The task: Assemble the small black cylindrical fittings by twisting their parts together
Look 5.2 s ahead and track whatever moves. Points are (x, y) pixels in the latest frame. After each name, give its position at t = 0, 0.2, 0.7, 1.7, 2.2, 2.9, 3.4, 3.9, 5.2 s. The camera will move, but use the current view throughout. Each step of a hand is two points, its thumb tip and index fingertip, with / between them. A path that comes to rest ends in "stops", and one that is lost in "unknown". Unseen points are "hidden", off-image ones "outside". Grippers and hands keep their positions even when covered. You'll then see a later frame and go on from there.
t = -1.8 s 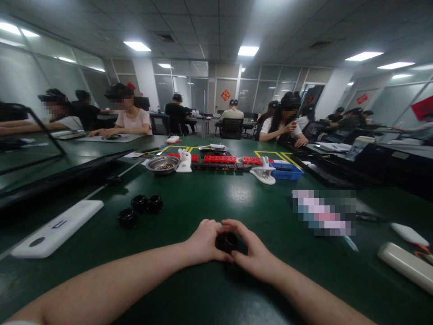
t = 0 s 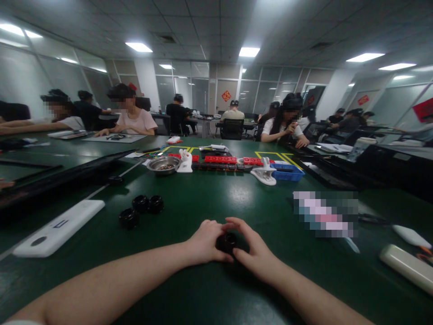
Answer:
right hand: (236, 250)/(226, 222) (230, 245)/(229, 223) (232, 246)/(227, 228) (238, 252)/(223, 230) (232, 246)/(226, 225) (230, 244)/(231, 222) (231, 242)/(231, 221) (230, 242)/(232, 221) (232, 246)/(227, 223)

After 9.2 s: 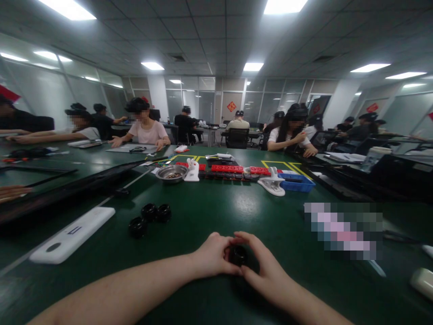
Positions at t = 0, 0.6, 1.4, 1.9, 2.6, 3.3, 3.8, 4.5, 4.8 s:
right hand: (247, 267)/(235, 236) (245, 266)/(236, 235) (249, 263)/(237, 237) (248, 265)/(236, 237) (235, 264)/(237, 231) (243, 256)/(236, 236) (244, 257)/(236, 238) (242, 260)/(239, 239) (244, 261)/(239, 234)

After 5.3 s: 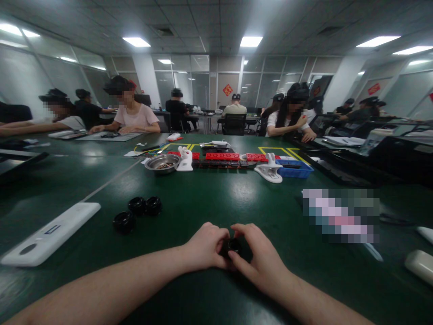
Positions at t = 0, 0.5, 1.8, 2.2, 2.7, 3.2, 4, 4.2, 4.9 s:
right hand: (237, 252)/(231, 232) (238, 248)/(239, 236) (241, 257)/(232, 233) (235, 252)/(235, 230) (236, 258)/(228, 230) (239, 253)/(229, 223) (241, 256)/(230, 226) (235, 250)/(236, 223) (241, 257)/(229, 227)

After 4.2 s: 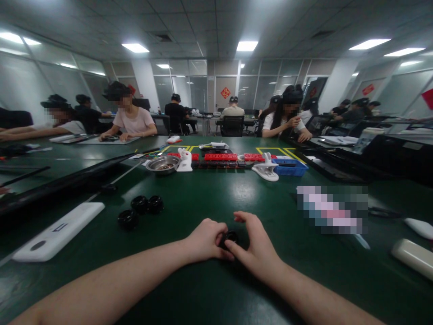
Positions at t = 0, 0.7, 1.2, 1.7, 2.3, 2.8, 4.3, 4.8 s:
right hand: (232, 241)/(233, 216) (238, 248)/(227, 220) (233, 244)/(230, 217) (231, 242)/(232, 217) (234, 247)/(228, 220) (232, 246)/(226, 220) (236, 241)/(232, 217) (233, 241)/(233, 216)

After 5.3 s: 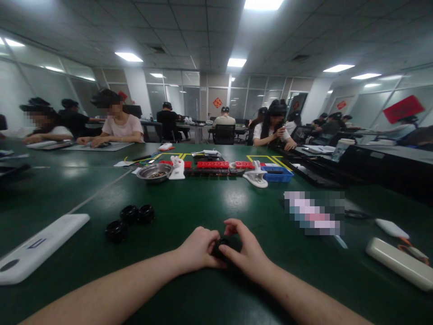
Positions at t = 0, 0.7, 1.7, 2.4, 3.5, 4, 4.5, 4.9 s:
right hand: (225, 246)/(224, 224) (232, 248)/(224, 226) (228, 253)/(221, 227) (225, 253)/(220, 234) (226, 253)/(221, 228) (222, 250)/(224, 226) stops

